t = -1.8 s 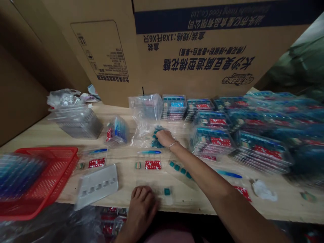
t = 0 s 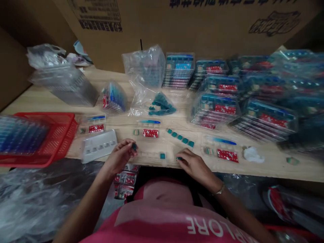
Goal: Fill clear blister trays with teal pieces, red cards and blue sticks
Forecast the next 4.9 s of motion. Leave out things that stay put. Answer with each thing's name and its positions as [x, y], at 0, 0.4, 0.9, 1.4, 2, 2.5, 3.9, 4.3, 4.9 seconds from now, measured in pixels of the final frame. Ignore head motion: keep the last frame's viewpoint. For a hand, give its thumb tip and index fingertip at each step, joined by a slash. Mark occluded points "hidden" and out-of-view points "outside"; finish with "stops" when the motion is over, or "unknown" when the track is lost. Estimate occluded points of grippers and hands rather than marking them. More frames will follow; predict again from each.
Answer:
teal square piece: [180, 159] [156, 154] hidden hidden hidden hidden [157, 156] stops
teal square piece: [134, 146] [139, 154] [157, 162] [157, 170] [142, 161] [150, 165] [151, 156] stops
left hand: [134, 144]/[136, 143] [140, 156]/[140, 155] [157, 163]/[154, 165] [159, 168]/[159, 172] [145, 158]/[143, 160] [152, 172]/[151, 162] [143, 125]/[146, 116] [149, 112]/[147, 118] [146, 112]/[149, 110]
right hand: [177, 159]/[172, 159] [158, 156]/[153, 156] [158, 165]/[160, 163] [161, 172]/[160, 173] [151, 158]/[150, 160] [154, 167]/[151, 166] [158, 131]/[152, 132] [155, 115]/[156, 119] [155, 112]/[152, 110]

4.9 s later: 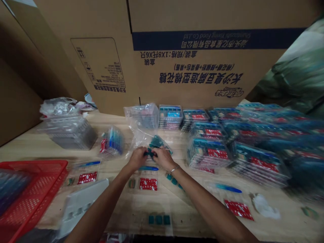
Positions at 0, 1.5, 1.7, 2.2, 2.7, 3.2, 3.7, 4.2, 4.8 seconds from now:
teal square piece: [152, 155] [144, 231] [144, 219] [143, 228] [141, 239] [142, 223] stops
teal square piece: [147, 153] hidden hidden outside outside outside [128, 226] hidden hidden
left hand: [145, 156]/[148, 155] [143, 240]/[141, 242] [137, 229]/[136, 224] [121, 232]/[136, 223] outside/[136, 236] outside/[138, 236] [132, 227]/[131, 219] [145, 154]/[149, 152] [147, 180]/[147, 175]
right hand: [155, 157]/[151, 154] [150, 240]/[149, 240] [146, 226]/[146, 223] [142, 241]/[136, 240] outside [161, 180]/[156, 180] [161, 192]/[156, 195] [157, 155]/[157, 158] [148, 178]/[149, 182]

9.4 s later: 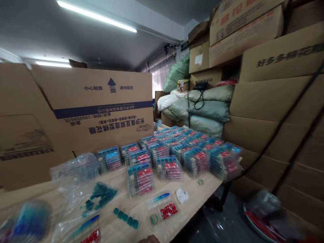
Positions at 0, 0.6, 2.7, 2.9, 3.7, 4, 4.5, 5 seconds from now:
stack of clear blister trays: hidden hidden outside [3, 224] hidden hidden hidden hidden
clear five-slot blister tray: hidden hidden hidden hidden [131, 239] outside outside outside

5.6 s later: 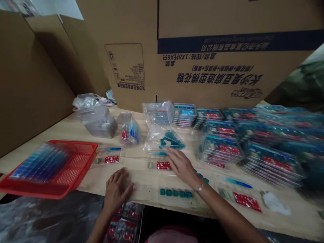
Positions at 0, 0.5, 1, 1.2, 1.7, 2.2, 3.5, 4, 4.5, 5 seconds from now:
teal square piece: hidden hidden hidden hidden [170, 143] [161, 154] [148, 189] stops
teal square piece: hidden hidden hidden hidden hidden hidden hidden [164, 144] [144, 186] [142, 187]
left hand: [130, 184]/[129, 175] [147, 161]/[149, 153] [160, 144]/[163, 145] [160, 148]/[165, 142] [159, 144]/[164, 140] [166, 157]/[162, 154] [142, 197]/[142, 197] [142, 197]/[143, 194] [134, 193]/[135, 190] [133, 192]/[134, 189]
right hand: [171, 160]/[165, 153] [174, 131]/[174, 133] [172, 143]/[168, 144] [175, 144]/[171, 144] [173, 145]/[169, 143] [164, 156]/[163, 156] [160, 164]/[158, 166] [164, 147]/[162, 144] [146, 190]/[147, 190] [152, 175]/[151, 175]

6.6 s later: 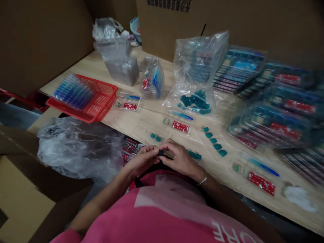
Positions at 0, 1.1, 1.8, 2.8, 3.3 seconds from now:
clear five-slot blister tray: [149, 135] [150, 131] [139, 129] [149, 131] [146, 132]
teal square piece: [160, 153] [148, 132] stops
teal square piece: hidden [192, 102] [145, 128] stops
teal square piece: hidden hidden hidden [193, 100] [151, 141]
left hand: [159, 149]/[159, 153] [147, 133]/[149, 132] [137, 134]/[138, 133] [146, 133]/[147, 130] [151, 142]/[147, 141]
right hand: [162, 155]/[158, 151] [193, 104]/[189, 104] [147, 129]/[147, 129] [191, 103]/[189, 103] [155, 143]/[151, 144]

